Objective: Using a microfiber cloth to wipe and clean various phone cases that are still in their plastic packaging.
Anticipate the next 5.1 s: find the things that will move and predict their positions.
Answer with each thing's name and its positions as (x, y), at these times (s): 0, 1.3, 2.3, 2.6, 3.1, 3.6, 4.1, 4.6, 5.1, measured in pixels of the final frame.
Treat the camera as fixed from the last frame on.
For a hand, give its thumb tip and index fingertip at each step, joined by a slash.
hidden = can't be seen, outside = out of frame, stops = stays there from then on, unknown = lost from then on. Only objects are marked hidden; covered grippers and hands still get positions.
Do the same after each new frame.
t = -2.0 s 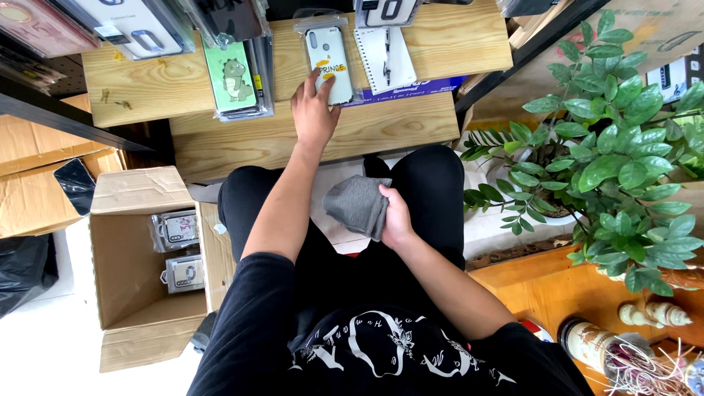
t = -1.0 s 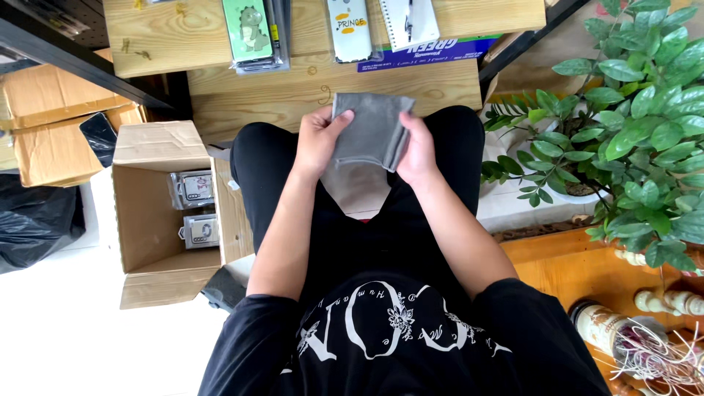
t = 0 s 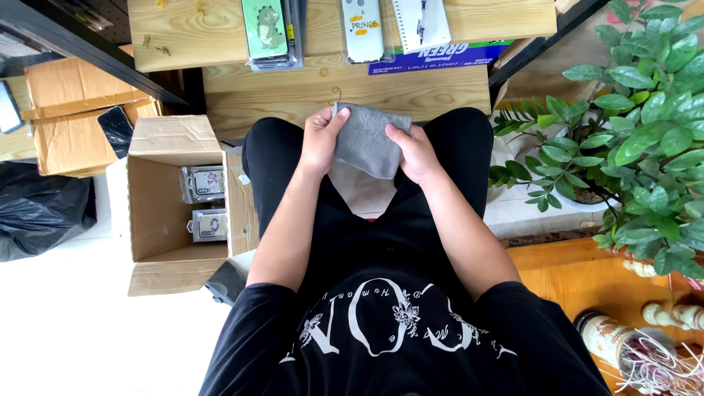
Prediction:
grey microfiber cloth: (370, 140) (385, 142) (412, 162) (420, 153) (368, 140) (370, 159) (362, 192) (381, 226) (369, 161)
green dinosaur phone case in plastic packaging: (265, 22) (307, 57) (366, 146) (358, 139) (372, 164) (373, 165) (355, 155) (328, 149) (374, 181)
left hand: (346, 110)/(348, 115) (319, 97)/(306, 82) (355, 164)/(369, 131) (357, 154)/(354, 121) (359, 175)/(370, 142) (334, 167)/(378, 157) (314, 157)/(361, 152) (302, 148)/(307, 108) (345, 177)/(364, 147)
right hand: (382, 123)/(379, 124) (386, 118)/(384, 124) (384, 158)/(397, 140) (418, 135)/(415, 132) (376, 162)/(366, 135) (336, 230)/(345, 147) (328, 241)/(325, 200) (387, 217)/(376, 189) (348, 205)/(334, 155)

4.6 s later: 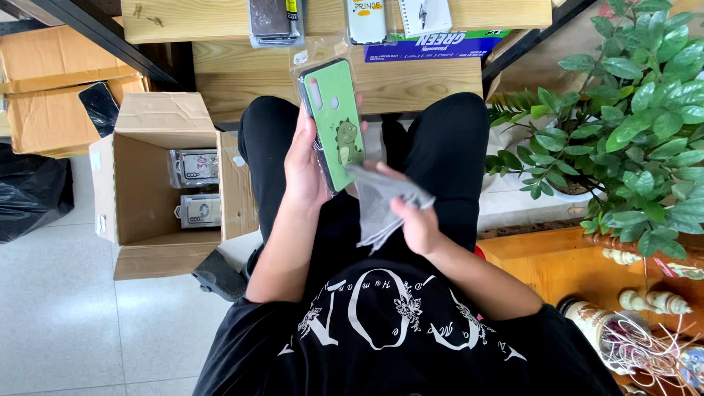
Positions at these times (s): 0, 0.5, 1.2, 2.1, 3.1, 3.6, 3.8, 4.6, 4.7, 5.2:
grey microfiber cloth: (385, 201) (383, 127) (361, 183) (433, 147) (390, 203) (428, 155) (404, 166) (412, 164) (393, 170) (414, 163)
green dinosaur phone case in plastic packaging: (333, 124) (377, 159) (361, 140) (340, 136) (310, 123) (335, 105) (337, 103) (338, 110) (330, 106) (322, 111)
left hand: (311, 118)/(315, 79) (350, 152)/(369, 123) (318, 134)/(352, 97) (315, 131)/(313, 93) (278, 118)/(275, 84) (316, 124)/(329, 105) (326, 130)/(340, 114) (330, 136)/(341, 122) (321, 131)/(333, 116) (296, 115)/(309, 110)
right hand: (392, 192)/(381, 164) (361, 172)/(348, 121) (352, 227)/(329, 193) (445, 145)/(449, 130) (384, 199)/(371, 170) (434, 146)/(437, 122) (411, 156)/(418, 131) (408, 153)/(418, 131) (397, 164)/(406, 141) (422, 163)/(435, 144)

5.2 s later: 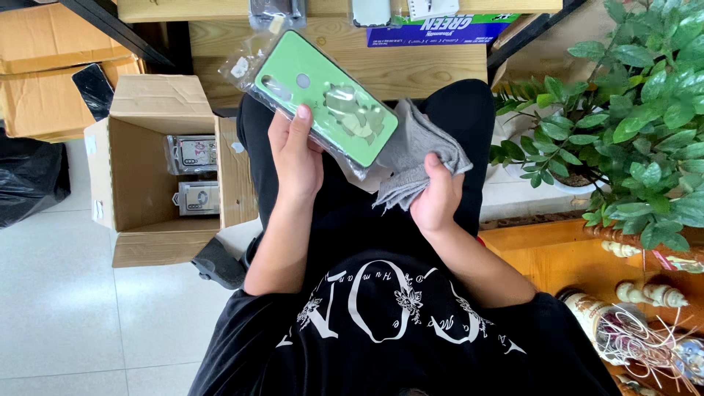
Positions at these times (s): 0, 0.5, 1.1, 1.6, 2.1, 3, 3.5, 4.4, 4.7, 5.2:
grey microfiber cloth: (418, 154) (398, 175) (359, 206) (382, 144) (382, 168) (429, 114) (397, 139) (431, 136) (372, 168) (392, 155)
green dinosaur phone case in plastic packaging: (324, 99) (315, 120) (350, 138) (367, 168) (343, 126) (376, 156) (373, 164) (379, 150) (381, 157) (369, 163)
left hand: (298, 103)/(311, 97) (280, 107)/(314, 70) (337, 123)/(343, 92) (366, 134)/(386, 107) (325, 122)/(345, 83) (376, 172)/(371, 98) (383, 160)/(394, 134) (377, 161)/(398, 123) (371, 169)/(390, 150) (381, 168)/(393, 165)
right hand: (426, 154)/(439, 135) (396, 179)/(400, 154) (361, 222)/(338, 190) (377, 153)/(366, 120) (372, 201)/(369, 158) (421, 136)/(420, 74) (393, 162)/(385, 115) (438, 150)/(431, 105) (352, 198)/(342, 159) (388, 166)/(377, 130)

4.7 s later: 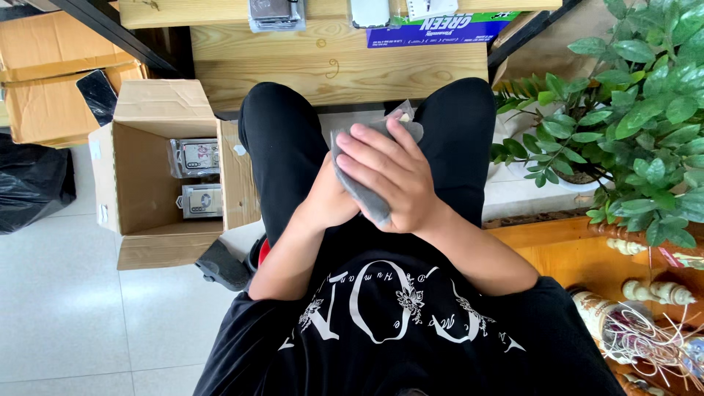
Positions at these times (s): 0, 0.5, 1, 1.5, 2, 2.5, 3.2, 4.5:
grey microfiber cloth: (370, 165) (389, 151) (411, 146) (387, 144) (412, 140) (389, 177) (399, 174) (400, 97)
green dinosaur phone case in plastic packaging: (380, 154) (367, 160) (376, 147) (364, 159) (364, 158) (324, 139) (344, 113) (383, 148)
left hand: (370, 166)/(389, 147) (379, 165)/(391, 162) (370, 161)/(392, 128) (369, 166)/(388, 153) (363, 147)/(368, 116) (314, 124)/(304, 95) (341, 117)/(281, 90) (373, 160)/(395, 140)
right hand: (350, 194)/(340, 156) (386, 162)/(375, 127) (411, 164)/(409, 122) (385, 160)/(374, 123) (410, 145)/(405, 100) (378, 177)/(377, 143) (385, 168)/(394, 139) (392, 120)/(387, 68)

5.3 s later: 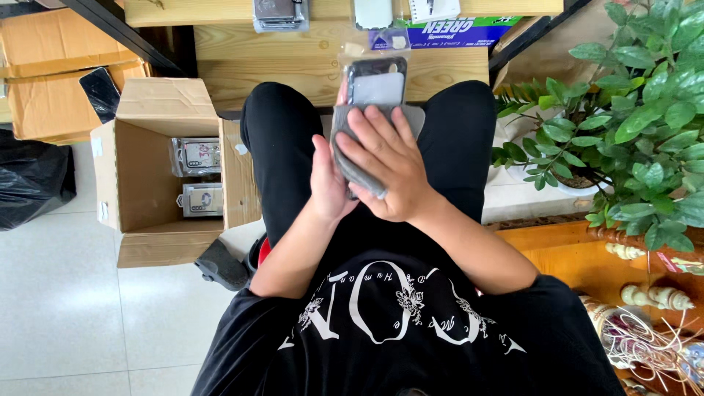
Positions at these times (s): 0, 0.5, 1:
grey microfiber cloth: (368, 145) (456, 89) (386, 194)
green dinosaur phone case in plastic packaging: (374, 121) (370, 128) (333, 112)
left hand: (314, 138)/(346, 98) (346, 139)/(338, 78) (319, 126)/(295, 78)
right hand: (350, 184)/(335, 139) (469, 92)/(459, 47) (386, 199)/(380, 163)

